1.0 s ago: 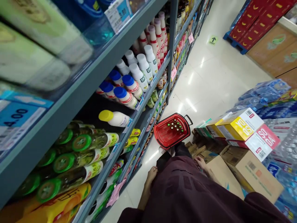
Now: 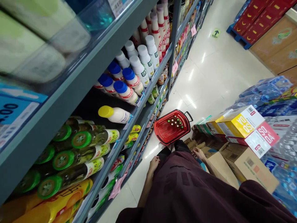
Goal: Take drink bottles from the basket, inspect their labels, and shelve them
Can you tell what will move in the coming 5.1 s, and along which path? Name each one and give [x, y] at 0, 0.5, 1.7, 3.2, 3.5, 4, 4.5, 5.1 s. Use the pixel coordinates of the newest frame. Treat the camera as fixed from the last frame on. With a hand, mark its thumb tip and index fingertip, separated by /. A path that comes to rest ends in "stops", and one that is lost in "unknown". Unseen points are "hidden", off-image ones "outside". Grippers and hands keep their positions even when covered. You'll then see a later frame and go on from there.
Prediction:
green tea bottle with green cap: hidden [182, 124] [180, 131] [197, 170] [194, 165] stops
left hand: [159, 159]/[160, 158] [174, 163]/[169, 160] [181, 157]/[177, 148] [197, 170]/[196, 165] [196, 170]/[192, 162] [196, 170]/[192, 161] [190, 165]/[192, 160] [197, 172]/[193, 161]
right hand: [192, 151]/[193, 152] [196, 135]/[196, 135] [181, 132]/[180, 129] [190, 160]/[190, 158] [188, 151]/[189, 151] stops

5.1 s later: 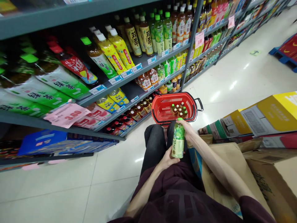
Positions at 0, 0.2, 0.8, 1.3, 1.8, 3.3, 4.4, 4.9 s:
green tea bottle with green cap: [178, 139] [178, 140] [177, 140] [175, 141] [176, 141] [176, 141] [172, 140] [170, 141]
left hand: [179, 159]/[180, 145] [181, 163]/[180, 146] [182, 163]/[179, 147] [180, 162]/[179, 148] [180, 162]/[178, 146] [180, 164]/[178, 146] [170, 151]/[173, 145] [169, 152]/[171, 144]
right hand: [176, 122]/[177, 121] [174, 123]/[174, 123] [174, 122]/[174, 123] [173, 123]/[173, 123] [175, 122]/[174, 122] [174, 123]/[175, 122] [172, 123]/[172, 121] [170, 124]/[169, 124]

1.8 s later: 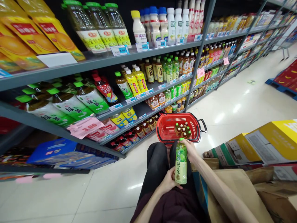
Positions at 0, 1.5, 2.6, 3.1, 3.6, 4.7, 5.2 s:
green tea bottle with green cap: [181, 162] [181, 162] [177, 160] [174, 161] [171, 155] [181, 153] [177, 147]
left hand: [185, 187]/[183, 168] [184, 190]/[183, 168] [174, 173]/[177, 166] [174, 174]/[175, 165] [169, 167]/[165, 154] [180, 164]/[181, 157] [176, 152]/[181, 146]
right hand: [180, 141]/[180, 141] [180, 141]/[180, 141] [178, 142]/[178, 140] [175, 142]/[174, 143] [179, 138]/[177, 138] [174, 149]/[176, 142] [173, 152]/[174, 140]

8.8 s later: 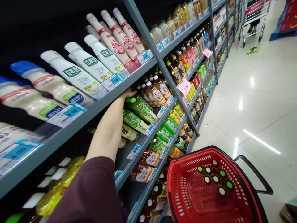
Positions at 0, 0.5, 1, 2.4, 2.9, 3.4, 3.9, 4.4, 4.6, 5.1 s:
red shopping basket: [211, 189] [211, 189] [211, 189] [208, 206] [202, 209] outside outside outside outside outside

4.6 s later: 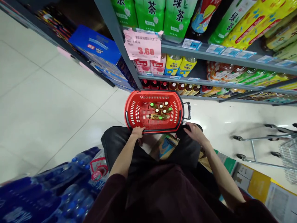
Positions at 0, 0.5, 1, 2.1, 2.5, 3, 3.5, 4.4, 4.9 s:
red shopping basket: [154, 112] [132, 112] [103, 117] [93, 122] [72, 125] [47, 130] [41, 130] outside outside
green tea bottle with green cap: [169, 110] [169, 110] [169, 110] [169, 110] [169, 110] [169, 110] [88, 129] outside hidden
left hand: [141, 137]/[144, 128] [119, 137]/[121, 128] [126, 138]/[128, 129] [121, 146]/[123, 140] [100, 150]/[105, 142] [66, 154]/[69, 151] [88, 131]/[90, 128] outside unknown
right hand: [185, 129]/[185, 125] [163, 131]/[161, 122] [143, 133]/[135, 128] [124, 134]/[122, 136] [108, 136]/[105, 138] [80, 151]/[79, 144] [72, 160]/[67, 158] outside unknown

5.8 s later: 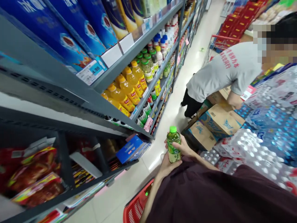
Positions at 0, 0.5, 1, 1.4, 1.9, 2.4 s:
green tea bottle with green cap: [174, 145] [183, 138] [196, 122] [199, 114] [197, 109] [185, 98]
left hand: [181, 160]/[179, 148] [186, 157]/[177, 140] [187, 128]/[197, 129] [197, 119]/[198, 117] [198, 116]/[195, 105] [182, 101]/[183, 97]
right hand: [172, 143]/[169, 136] [192, 121]/[187, 120] [215, 97]/[209, 101] [217, 90]/[211, 90] [204, 97]/[203, 98] [185, 94]/[187, 92]

